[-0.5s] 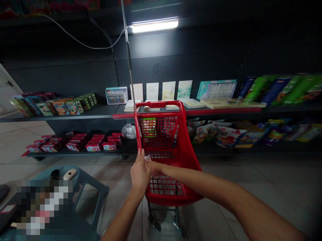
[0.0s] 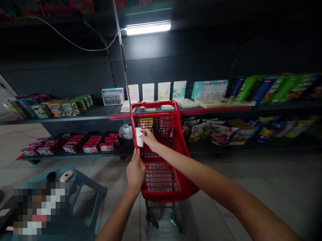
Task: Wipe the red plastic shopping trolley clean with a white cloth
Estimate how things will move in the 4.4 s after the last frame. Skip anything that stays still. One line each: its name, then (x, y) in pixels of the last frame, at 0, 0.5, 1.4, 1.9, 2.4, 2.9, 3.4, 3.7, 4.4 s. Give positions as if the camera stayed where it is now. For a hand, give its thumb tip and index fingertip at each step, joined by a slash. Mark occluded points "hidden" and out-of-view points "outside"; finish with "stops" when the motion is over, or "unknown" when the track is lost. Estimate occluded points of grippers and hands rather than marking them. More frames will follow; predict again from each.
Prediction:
red plastic shopping trolley: (161, 154) (160, 155) (162, 156) (161, 159) (160, 162) (166, 162) (175, 162) (176, 158) (180, 157)
white cloth: (139, 137) (151, 144) (175, 157) (174, 164) (170, 169) (162, 191) (178, 174) (194, 156) (166, 167)
left hand: (140, 159)/(140, 148) (140, 159)/(140, 148) (142, 163)/(144, 149) (137, 159)/(136, 149) (187, 214)/(180, 207) (169, 218)/(166, 215) (161, 202)/(154, 205) (160, 196)/(153, 199) (146, 183)/(143, 182)

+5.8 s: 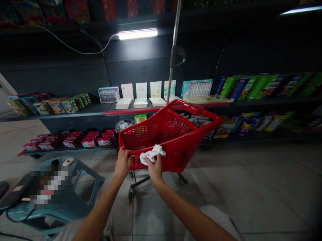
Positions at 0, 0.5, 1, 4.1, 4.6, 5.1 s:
red plastic shopping trolley: (164, 139) (169, 138) (172, 137) stops
white cloth: (152, 155) (147, 156) hidden (208, 142) hidden hidden
left hand: (132, 155)/(132, 153) (136, 152)/(136, 150) (138, 151)/(138, 147) (142, 151)/(141, 142) stops

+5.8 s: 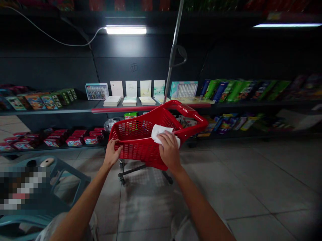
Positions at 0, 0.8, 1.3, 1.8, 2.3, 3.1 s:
red plastic shopping trolley: (153, 136) (145, 136) (143, 135) (135, 138) (131, 135) (129, 137)
white cloth: (164, 135) (245, 127) (173, 126) (161, 128) (165, 121) (169, 134)
left hand: (121, 147)/(120, 142) (125, 146)/(123, 134) (130, 149)/(131, 135) (124, 151)/(117, 136) (138, 152)/(141, 141) (122, 151)/(129, 156)
right hand: (162, 144)/(157, 136) (225, 137)/(232, 126) (172, 127)/(169, 128) (173, 124)/(170, 125) (167, 132)/(161, 128) (166, 135)/(164, 132)

